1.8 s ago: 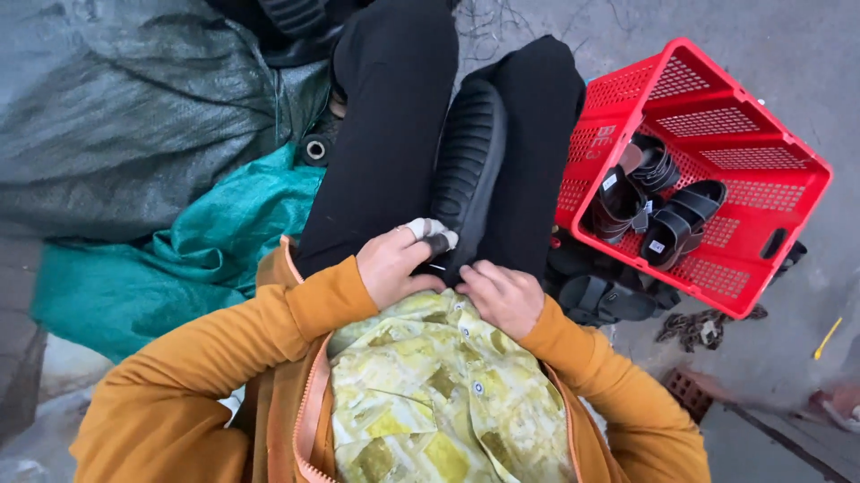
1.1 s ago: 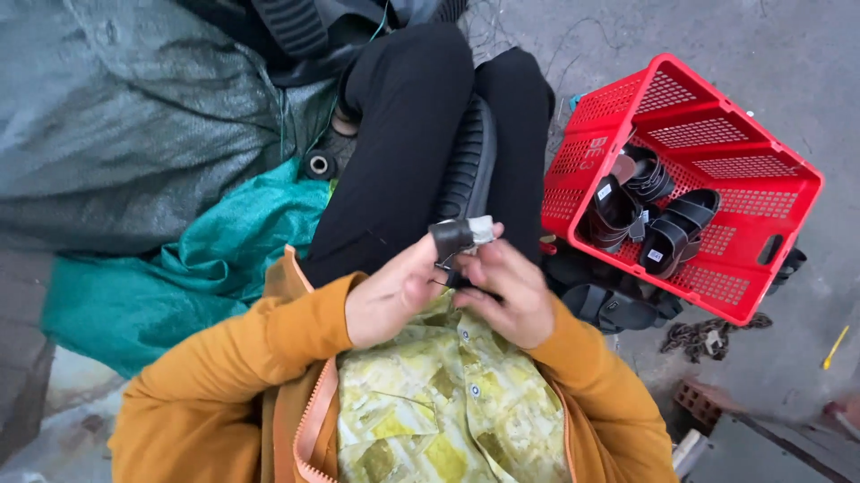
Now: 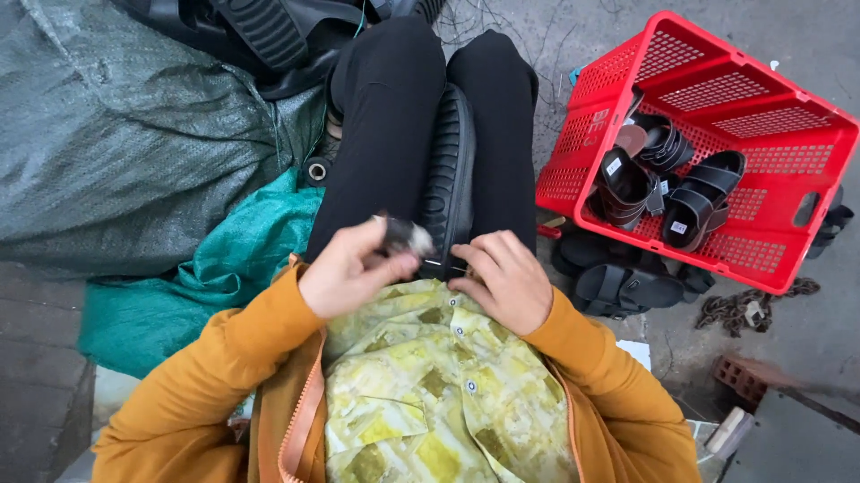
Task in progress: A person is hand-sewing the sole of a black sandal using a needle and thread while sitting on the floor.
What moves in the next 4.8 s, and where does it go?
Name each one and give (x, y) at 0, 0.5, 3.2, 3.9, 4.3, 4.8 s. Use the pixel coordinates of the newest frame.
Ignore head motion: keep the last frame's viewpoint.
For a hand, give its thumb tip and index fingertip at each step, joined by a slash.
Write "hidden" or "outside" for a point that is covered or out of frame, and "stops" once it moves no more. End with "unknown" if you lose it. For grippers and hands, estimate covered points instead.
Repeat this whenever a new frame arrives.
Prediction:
black sandal with ribbed sole: (447, 174) (444, 165) (489, 120) (489, 120) (451, 131) (458, 137)
wooden-handled sewing awl: (460, 270) (456, 260) (591, 198) (475, 221) (465, 223) (474, 241)
left hand: (415, 262)/(419, 242) (411, 269)/(394, 218) (393, 146)/(393, 127) (409, 218)/(398, 183) (448, 246)/(440, 188) (460, 257)/(436, 210)
right hand: (447, 278)/(452, 246) (462, 274)/(453, 250) (597, 224)/(597, 192) (500, 233)/(464, 210) (490, 234)/(457, 212) (472, 248)/(467, 230)

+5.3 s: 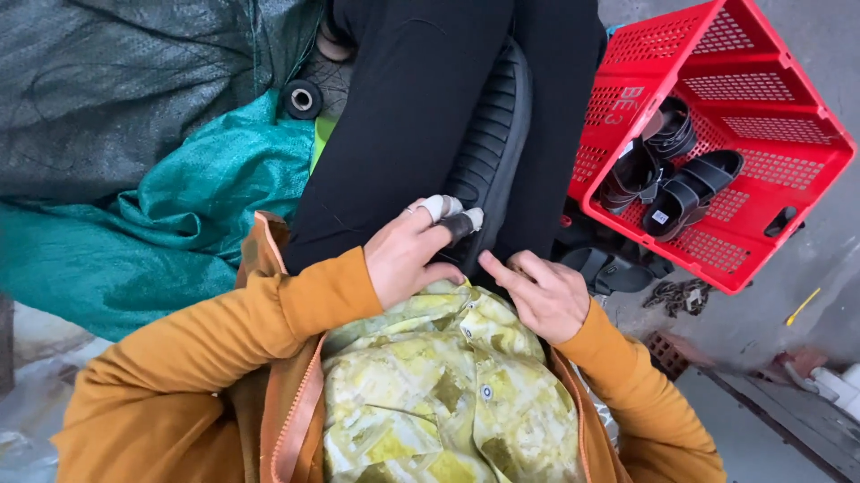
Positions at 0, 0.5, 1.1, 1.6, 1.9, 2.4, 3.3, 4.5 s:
black sandal with ribbed sole: (490, 148) (491, 148) (486, 143) (486, 146) (507, 143) (495, 144) (508, 150) (485, 142)
wooden-handled sewing awl: (505, 272) (490, 258) (503, 283) (528, 280) (503, 297) (531, 240) (497, 261) (498, 261)
left hand: (469, 287)/(469, 225) (460, 312)/(450, 287) (477, 271)/(463, 270) (470, 286)/(458, 272) (494, 312)/(478, 296) (466, 272)/(465, 191) (455, 201)/(470, 159) (460, 265)/(458, 234)
right hand: (508, 278)/(481, 252) (483, 267)/(487, 247) (529, 290)/(508, 269) (494, 272)/(493, 268) (487, 305)/(489, 300) (602, 259)/(566, 241) (519, 277)/(493, 249) (511, 284)/(501, 266)

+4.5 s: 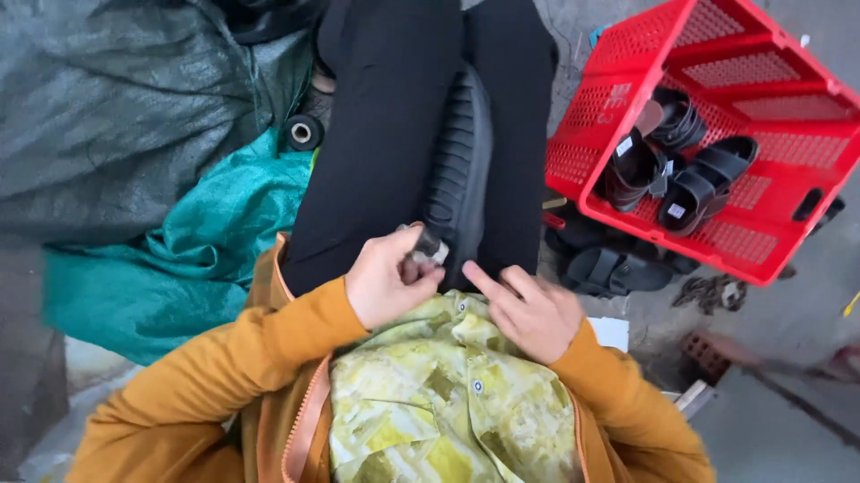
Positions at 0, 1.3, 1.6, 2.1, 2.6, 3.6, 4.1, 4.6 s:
black sandal with ribbed sole: (458, 168) (463, 189) (472, 199) (476, 187) (471, 181) (454, 173) (477, 165) (468, 183)
wooden-handled sewing awl: (481, 279) (529, 289) (498, 322) (489, 284) (484, 281) (536, 276) (524, 298) (513, 319)
thin black thread: hidden hidden hidden (377, 200) hidden hidden (368, 235) hidden
left hand: (446, 284)/(442, 256) (431, 289)/(410, 280) (448, 207)/(454, 255) (458, 288)/(459, 217) (458, 301)/(461, 226) (469, 287)/(445, 274) (464, 300)/(451, 296) (452, 238)/(463, 253)
right hand: (495, 300)/(485, 283) (559, 298)/(535, 251) (484, 323)/(472, 315) (512, 298)/(474, 273) (505, 294)/(474, 269) (529, 293)/(501, 271) (655, 282)/(642, 270) (487, 320)/(480, 311)

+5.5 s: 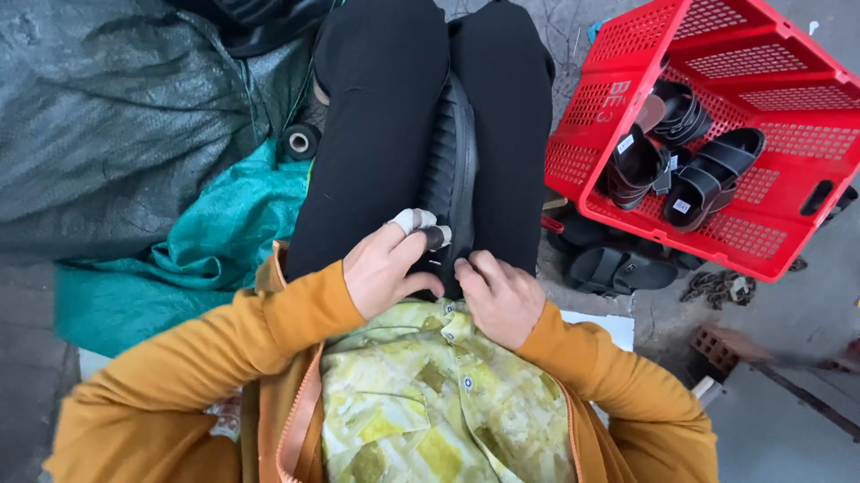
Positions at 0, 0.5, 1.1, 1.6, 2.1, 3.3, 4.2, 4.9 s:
black sandal with ribbed sole: (450, 177) (456, 181) (461, 181) (450, 176) (467, 182) (457, 186) stops
wooden-handled sewing awl: (460, 267) (462, 271) (470, 276) (528, 300) hidden (476, 275) (472, 269) (481, 266)
thin black thread: hidden hidden hidden (337, 247) hidden (350, 195) (359, 207) hidden
left hand: (459, 294)/(432, 242) (434, 287)/(423, 261) (426, 276)/(431, 251) (468, 293)/(456, 293) (457, 306)/(449, 270) (461, 297)/(439, 240) (462, 304)/(446, 221) (452, 324)/(448, 251)
right hand: (471, 283)/(456, 264) (473, 289)/(466, 266) (473, 289)/(469, 265) (530, 310)/(495, 292) (693, 249)/(701, 219) (504, 283)/(464, 259) (482, 289)/(468, 261) (481, 301)/(474, 268)

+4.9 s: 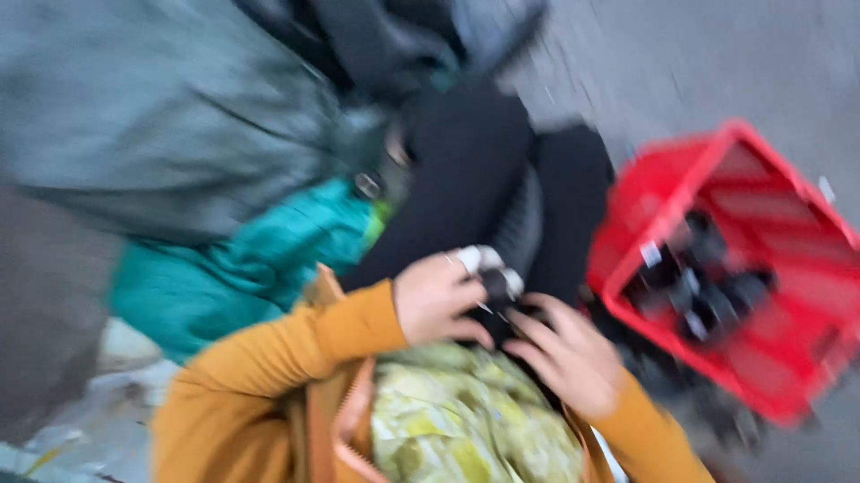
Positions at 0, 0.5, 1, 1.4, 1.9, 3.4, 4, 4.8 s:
black sandal with ribbed sole: (517, 241) (486, 209) (508, 238) (514, 233) (518, 240) (505, 239) (520, 252) (518, 237)
wooden-handled sewing awl: (519, 310) (504, 289) (494, 276) (508, 294) (507, 314) hidden (513, 336) (505, 307)
left hand: (490, 351)/(500, 287) (485, 268)/(501, 253) (457, 318)/(482, 273) (471, 302)/(466, 287) (479, 328)/(482, 315) (481, 327)/(484, 293) (510, 193)/(501, 228) (500, 328)/(507, 270)

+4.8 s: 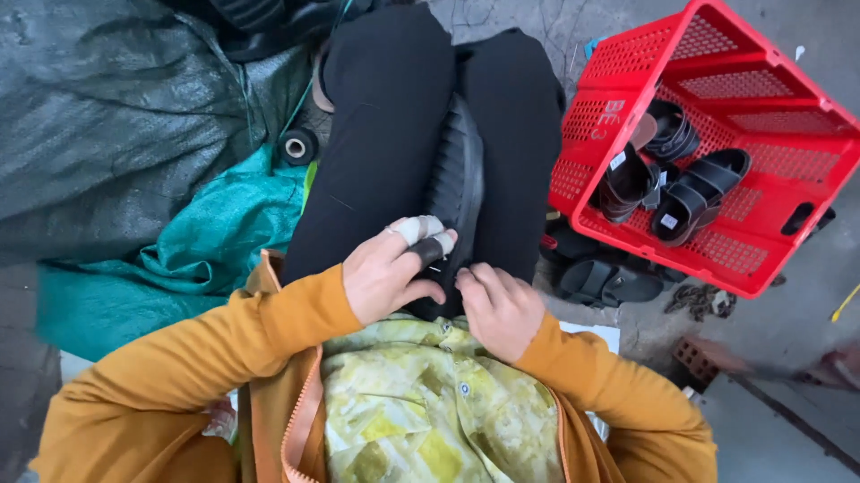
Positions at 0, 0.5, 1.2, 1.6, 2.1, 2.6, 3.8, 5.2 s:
black sandal with ribbed sole: (454, 195) (456, 205) (449, 204) (437, 191) (445, 202) (454, 222) (457, 207) (457, 212)
wooden-handled sewing awl: (460, 275) (468, 289) (458, 287) (533, 282) (503, 296) (473, 309) (467, 282) (509, 328)
thin black thread: (336, 203) (329, 232) (322, 268) (335, 256) (332, 260) hidden hidden hidden
left hand: (454, 306)/(447, 239) (438, 304)/(436, 288) (424, 281)/(422, 259) (457, 291)/(439, 288) (441, 313)/(443, 292) (429, 182)/(437, 227) (431, 288)/(442, 271) (442, 197)/(444, 230)
right hand: (468, 293)/(458, 270) (470, 303)/(465, 285) (461, 300)/(460, 275) (532, 312)/(493, 291) (736, 256)/(721, 250) (479, 312)/(463, 304) (471, 294)/(467, 270) (490, 316)/(477, 309)

